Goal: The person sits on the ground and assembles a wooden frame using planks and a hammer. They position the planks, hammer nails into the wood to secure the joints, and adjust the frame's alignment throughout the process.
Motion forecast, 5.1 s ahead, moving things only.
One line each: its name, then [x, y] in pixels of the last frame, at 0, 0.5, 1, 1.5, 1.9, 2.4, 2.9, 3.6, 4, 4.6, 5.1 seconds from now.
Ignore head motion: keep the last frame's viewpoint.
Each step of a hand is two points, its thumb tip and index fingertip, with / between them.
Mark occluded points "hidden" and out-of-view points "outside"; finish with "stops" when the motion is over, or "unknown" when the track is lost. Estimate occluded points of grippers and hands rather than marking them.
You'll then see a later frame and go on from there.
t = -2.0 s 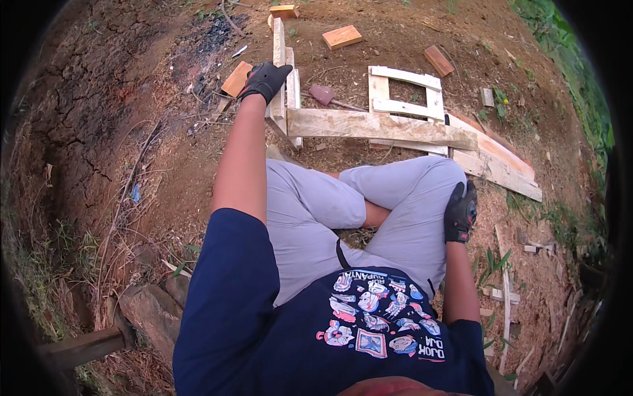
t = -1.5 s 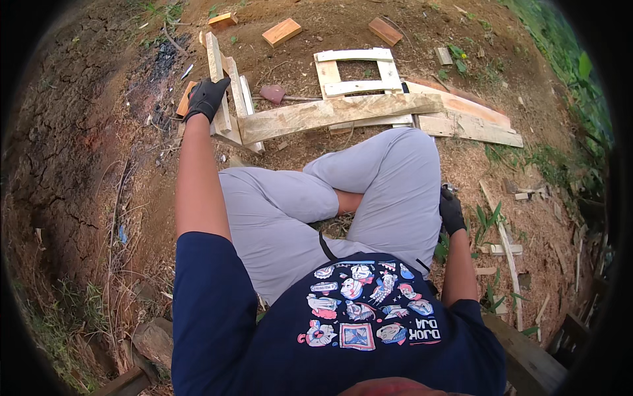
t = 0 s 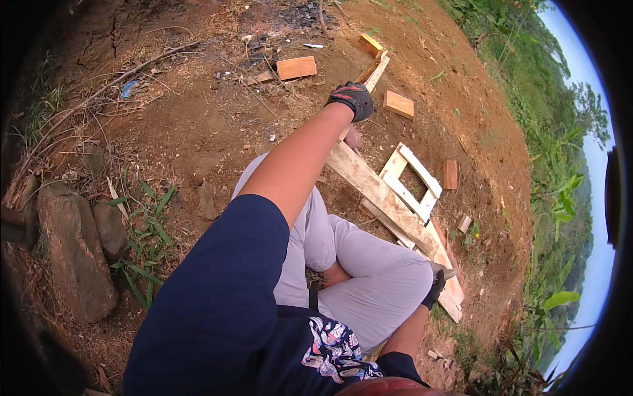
slatted wooden side frame: [371, 84] [353, 106] [348, 103] [353, 100] [352, 97] [356, 98] [353, 97] [355, 98] [350, 97] [361, 99] [365, 88]
gray slide sandal: [443, 272] [401, 173] [340, 156] [354, 138] [348, 126] [346, 127] [341, 126] [345, 127] [349, 127] [452, 300] hidden
left hand: [366, 103]/[357, 100] [363, 107]/[347, 97] [357, 105]/[341, 95] [361, 107]/[348, 97] [361, 107]/[346, 95] [367, 109]/[351, 97] [362, 108]/[346, 97] [362, 107]/[347, 95] [359, 106]/[343, 95] [365, 104]/[357, 100] [366, 97]/[360, 95]
right hand: [442, 269]/[445, 267] [436, 171]/[425, 155] [367, 135]/[374, 142] [379, 118]/[374, 119] [374, 102]/[370, 112] [373, 104]/[368, 114] [368, 101]/[364, 113] [372, 105]/[365, 116] [378, 109]/[366, 113] [465, 302]/[471, 314] [411, 290]/[412, 295]

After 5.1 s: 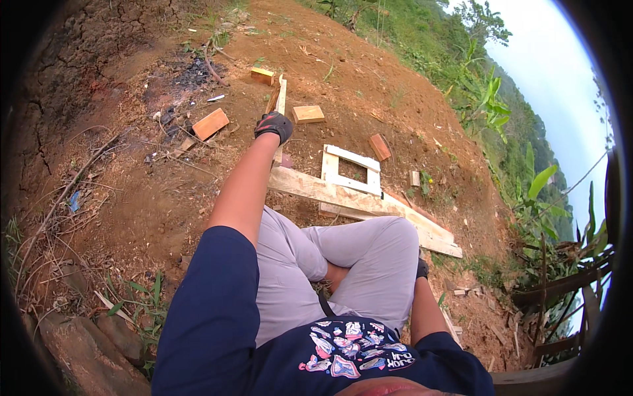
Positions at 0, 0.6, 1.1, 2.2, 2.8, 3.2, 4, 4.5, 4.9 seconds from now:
slatted wooden side frame: [278, 114] [284, 112] [281, 112] [274, 131] [274, 130] [275, 132] [271, 134] [272, 135] [255, 130]
long weathered wooden plank: [344, 197] [344, 197] [344, 197] [344, 197] [337, 196] [335, 198] [362, 188] [368, 187] [358, 173]
left hand: [282, 121]/[276, 122] [293, 122]/[287, 124] [287, 124]/[280, 124] [289, 128]/[272, 131] [284, 130]/[267, 126] [284, 131]/[266, 130] [282, 129]/[264, 128] [270, 136]/[266, 133] [248, 135]/[247, 132]
right hand: [407, 255]/[411, 258] [385, 242]/[388, 246] [381, 232]/[383, 236] [404, 269]/[403, 264] [373, 198]/[367, 210] [370, 202]/[364, 206] [391, 195]/[392, 198] [384, 194]/[390, 195] [386, 178]/[391, 179]

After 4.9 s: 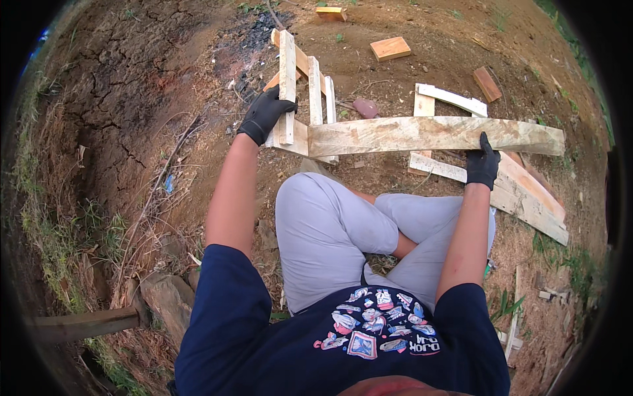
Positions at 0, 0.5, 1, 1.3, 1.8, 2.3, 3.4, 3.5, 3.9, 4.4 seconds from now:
slatted wooden side frame: [302, 94] [261, 84] [258, 86] [255, 88] [262, 85] [273, 86] [324, 70] stops
long weathered wooden plank: [435, 133] [396, 111] [391, 120] [392, 125] [392, 116] [400, 121] [411, 122] stops
slatted wooden side frame: [447, 124] [447, 124] [447, 124] [447, 124] [447, 124] [447, 124] [447, 124] [447, 124] [449, 142] [451, 146]
left hand: [293, 104]/[295, 98] [256, 89]/[258, 76] [254, 100]/[255, 81] [257, 101]/[251, 81] [263, 90]/[248, 75] [260, 92]/[250, 75] [408, 135]/[407, 109] [406, 136]/[405, 109] [413, 139]/[411, 108] [414, 138]/[411, 108]
right hand: [482, 134]/[490, 134] [444, 112]/[455, 111] [435, 122]/[444, 120] [435, 130]/[445, 127] [436, 121]/[445, 118] [433, 130]/[441, 125] [438, 134]/[442, 131] [438, 143]/[440, 142] [481, 163]/[490, 149] [484, 145]/[492, 145]

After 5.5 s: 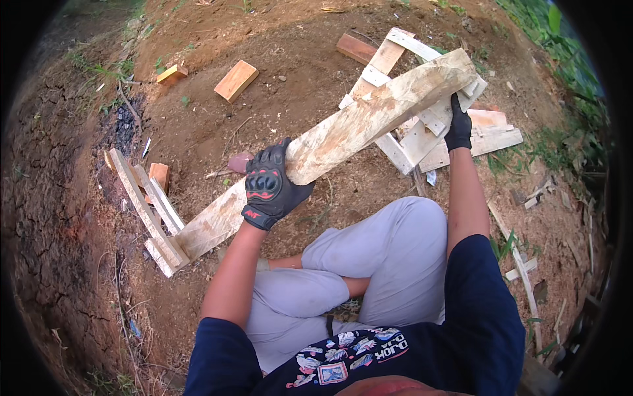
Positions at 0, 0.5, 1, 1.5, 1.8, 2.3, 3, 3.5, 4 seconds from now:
long weathered wooden plank: [312, 155] [312, 150] [306, 150] [303, 153] [303, 153] [319, 163] [318, 169] stops
slatted wooden side frame: [410, 99] [431, 118] [428, 90] [448, 83] [454, 89] [437, 87] [442, 91] [440, 79] [437, 71]
left hand: [312, 179]/[289, 140] [305, 177]/[281, 138] [298, 179]/[276, 140] [287, 187]/[264, 149] [291, 184]/[271, 147] [309, 190]/[292, 153] [311, 192]/[295, 156] stops
right hand: [455, 98]/[451, 98] [461, 106]/[454, 104] [459, 106]/[457, 89] [464, 107]/[468, 96] [474, 107]/[476, 99] [474, 110]/[480, 99] [472, 100]/[484, 98] [466, 78]/[477, 75] [476, 82]/[480, 84]

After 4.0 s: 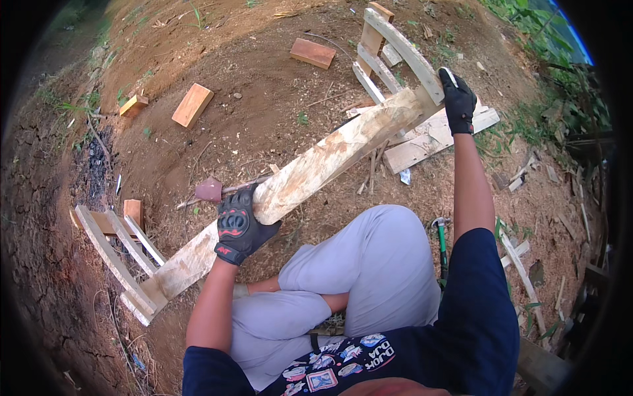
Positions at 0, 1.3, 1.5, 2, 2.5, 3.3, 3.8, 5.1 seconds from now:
slatted wooden side frame: [118, 255] [118, 255] [118, 255] [118, 255] [118, 255] [125, 259] [133, 242] [133, 242]
long weathered wooden plank: [280, 193] [280, 200] [283, 198] [272, 204] [273, 238] stops
slatted wooden side frame: [398, 64] [392, 70] [398, 70] [382, 68] [389, 74] [388, 73] [401, 72] [424, 54]
left hand: [277, 221]/[257, 185] [276, 227]/[252, 189] [279, 227]/[255, 187] [284, 225]/[255, 185] [151, 252]/[115, 249] [141, 273]/[130, 268] [140, 260]/[135, 260] [128, 260]/[128, 262]
right hand: [441, 71]/[445, 73] [435, 84]/[440, 76] [440, 83]/[446, 75] [433, 82]/[447, 71] [433, 71]/[439, 62] [428, 70]/[434, 63] [435, 71]/[444, 62] [445, 72]/[447, 70]

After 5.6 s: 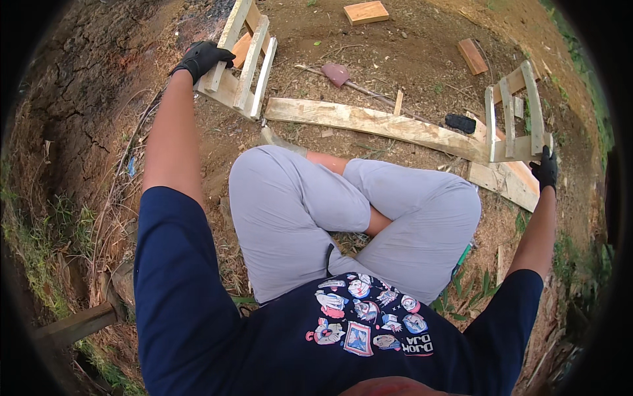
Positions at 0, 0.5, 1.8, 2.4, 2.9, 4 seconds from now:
slatted wooden side frame: [240, 57] [244, 54] [230, 71] [227, 68] [224, 64] [231, 58]
long weathered wooden plank: [381, 124] [381, 124] [381, 124] [381, 124] [354, 115] [325, 107]
slatted wooden side frame: [515, 116] [523, 116] [533, 198] [501, 210] stops
left hand: [231, 57]/[224, 64] [223, 60]/[219, 65] [227, 62]/[220, 68] [220, 65]/[215, 70] [233, 62]/[223, 64] [244, 60]/[235, 61]
right hand: [537, 147]/[544, 144] [547, 141]/[546, 148] [553, 246]/[554, 249] [498, 178]/[511, 177] [341, 134]/[340, 100] [332, 126]/[326, 87]

